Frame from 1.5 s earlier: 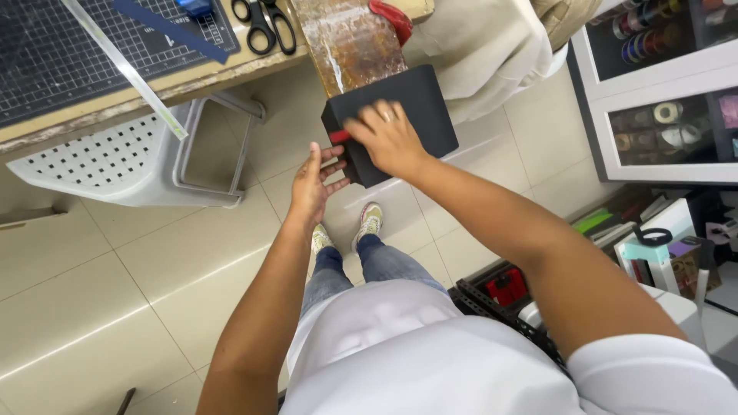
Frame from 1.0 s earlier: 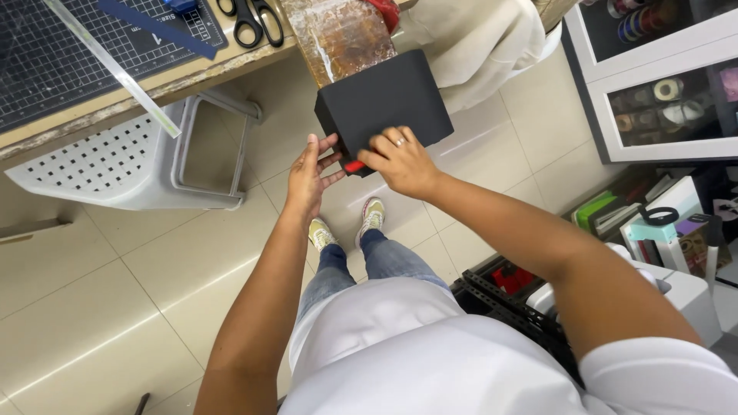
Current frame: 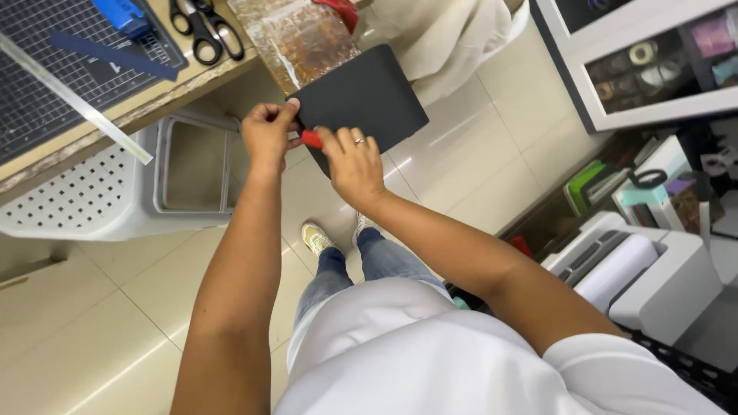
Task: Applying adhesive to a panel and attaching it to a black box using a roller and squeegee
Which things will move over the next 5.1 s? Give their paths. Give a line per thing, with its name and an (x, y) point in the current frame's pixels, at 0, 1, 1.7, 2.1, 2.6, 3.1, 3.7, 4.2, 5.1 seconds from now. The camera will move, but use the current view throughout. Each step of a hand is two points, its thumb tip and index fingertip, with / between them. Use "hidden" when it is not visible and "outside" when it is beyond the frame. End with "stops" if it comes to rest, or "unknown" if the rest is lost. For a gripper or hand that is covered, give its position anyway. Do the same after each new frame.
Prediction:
red squeegee: (311, 139) (381, 118) (426, 104) (381, 82) (331, 140) (316, 147) (356, 98) (323, 160) (466, 138)
left hand: (297, 107)/(290, 116) (308, 129)/(298, 120) (302, 131)/(300, 119) (290, 131)/(296, 121) (281, 132)/(298, 124) (279, 134)/(297, 125) (285, 136)/(300, 127) (295, 132)/(302, 126) (386, 120)/(402, 107)
right hand: (330, 145)/(329, 124) (382, 137)/(388, 119) (417, 121)/(425, 113) (379, 103)/(383, 79) (344, 132)/(341, 122) (329, 141)/(315, 133) (362, 114)/(367, 92) (338, 166)/(337, 145) (459, 145)/(470, 132)

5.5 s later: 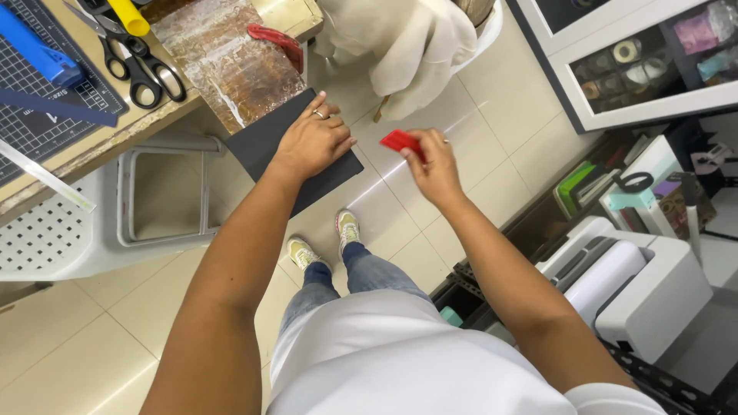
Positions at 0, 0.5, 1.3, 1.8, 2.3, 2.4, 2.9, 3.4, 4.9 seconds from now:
red squeegee: (400, 142) (307, 115) (295, 116) (284, 133) (267, 167) (244, 149) (266, 128) (255, 137) (309, 155)
left hand: (356, 140)/(346, 133) (319, 189)/(293, 151) (316, 187)/(288, 149) (305, 173)/(229, 157) (307, 173)/(233, 157) (306, 173)/(233, 156) (305, 173)/(232, 156) (307, 174)/(234, 157) (306, 200)/(241, 174)
right hand: (402, 150)/(404, 134) (322, 113)/(315, 106) (309, 114)/(300, 108) (297, 135)/(287, 130) (280, 160)/(266, 155) (264, 144)/(250, 140) (280, 130)/(276, 121) (268, 138)/(265, 126) (314, 171)/(317, 150)

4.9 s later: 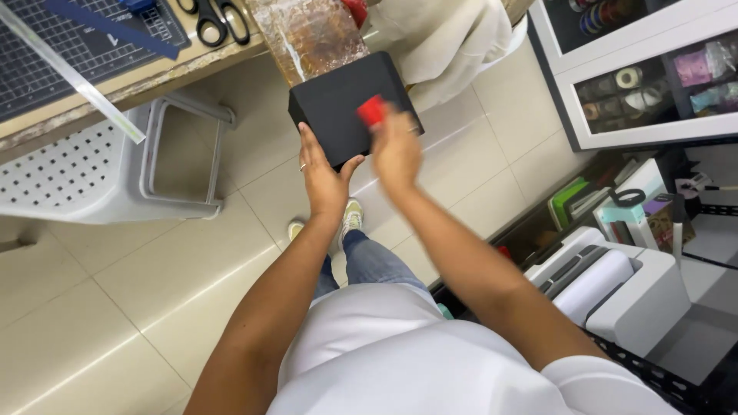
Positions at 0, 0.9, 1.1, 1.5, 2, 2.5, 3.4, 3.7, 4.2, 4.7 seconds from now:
red squeegee: (372, 112) (350, 142) (385, 120) (344, 147) (377, 127) (440, 104) (390, 124) (382, 131) (395, 120) (324, 165)
left hand: (356, 160)/(300, 124) (349, 162)/(303, 128) (352, 162)/(302, 127) (353, 163)/(303, 126) (354, 158)/(303, 124) (363, 162)/(308, 112) (375, 145)/(375, 113) (366, 148)/(366, 112) (354, 158)/(297, 129) (341, 159)/(295, 133)
right hand: (374, 128)/(381, 108) (360, 152)/(361, 134) (389, 132)/(393, 118) (364, 153)/(364, 135) (384, 143)/(384, 127) (432, 120)/(442, 107) (394, 139)/(398, 124) (388, 143)/(393, 128) (392, 140)/(396, 126) (344, 170)/(340, 155)

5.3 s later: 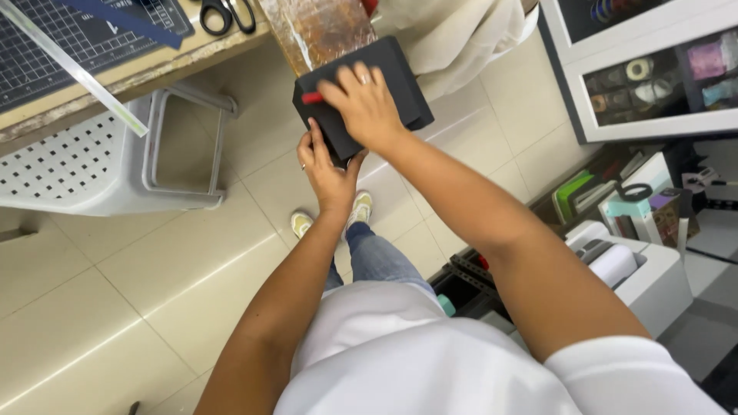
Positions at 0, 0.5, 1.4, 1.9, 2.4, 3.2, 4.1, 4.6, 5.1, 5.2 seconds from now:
red squeegee: (314, 98) (318, 101) (348, 152) (387, 76) (348, 73) (327, 142) (329, 108) (349, 141) (306, 91) (302, 75)
left hand: (364, 155)/(309, 122) (365, 156)/(309, 121) (363, 157)/(310, 121) (344, 155)/(312, 127) (305, 136)/(315, 124) (302, 129)/(316, 119) (295, 133)/(311, 122) (294, 133)/(312, 121) stops
right hand: (334, 104)/(324, 95) (337, 108)/(329, 102) (362, 141)/(353, 138) (386, 95)/(388, 74) (356, 93)/(360, 70) (347, 148)/(342, 129) (346, 113)/(338, 106) (361, 139)/(351, 136) (330, 91)/(317, 85) (326, 80)/(315, 67)

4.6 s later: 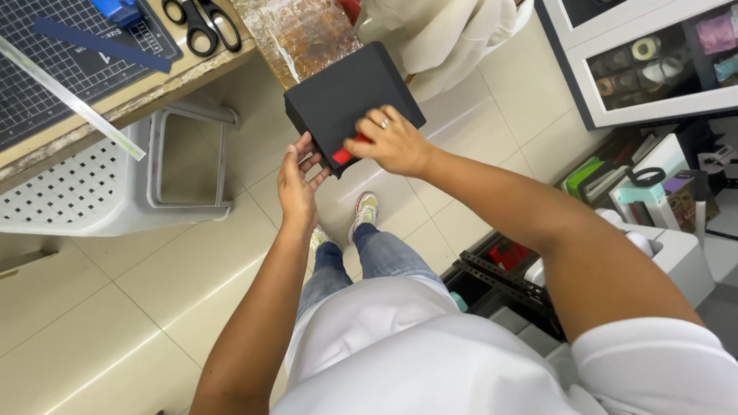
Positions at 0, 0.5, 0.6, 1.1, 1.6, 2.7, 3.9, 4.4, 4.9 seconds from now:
red squeegee: (345, 153) (300, 106) (296, 91) (303, 104) (390, 83) (402, 129) (449, 100) (448, 115) (379, 80)
left hand: (291, 149)/(308, 135) (285, 149)/(308, 139) (286, 149)/(307, 139) (293, 143)/(307, 133) (294, 139)/(308, 131) (375, 153)/(368, 123) (363, 167)/(351, 127) (402, 91)/(404, 92) (384, 120)/(368, 80)
right hand: (356, 151)/(347, 148) (323, 105)/(310, 99) (319, 93)/(307, 82) (322, 117)/(317, 89) (385, 110)/(389, 84) (409, 135)/(412, 109) (444, 118)/(449, 106) (453, 122)/(455, 113) (398, 83)/(388, 76)

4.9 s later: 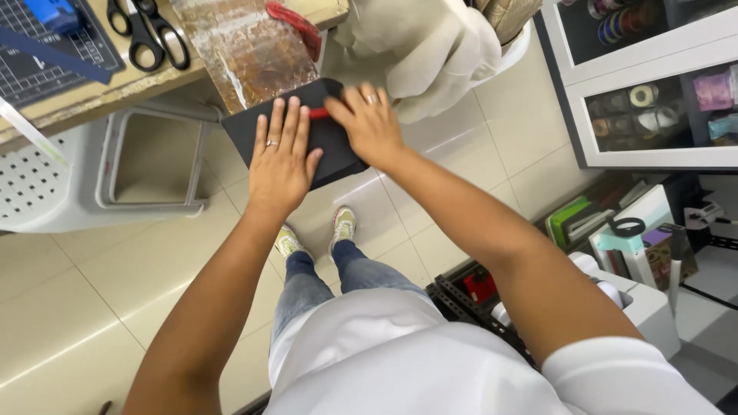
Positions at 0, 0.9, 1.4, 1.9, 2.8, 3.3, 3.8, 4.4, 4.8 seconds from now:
red squeegee: (319, 113) (313, 108) (328, 155) (311, 166) (312, 96) (279, 111) (235, 130) (332, 105) (319, 93)
left hand: (322, 153)/(309, 111) (317, 190)/(295, 140) (316, 188)/(289, 140) (315, 187)/(230, 156) (313, 187)/(224, 156) (312, 187)/(226, 156) (312, 188)/(228, 156) (314, 195)/(233, 152) (269, 202)/(246, 163)
right hand: (339, 118)/(329, 110) (335, 112)/(325, 108) (344, 141)/(334, 137) (327, 155)/(314, 151) (326, 91)/(315, 78) (293, 104)/(282, 95) (249, 126)/(237, 115) (338, 122)/(334, 88) (318, 117)/(321, 89)

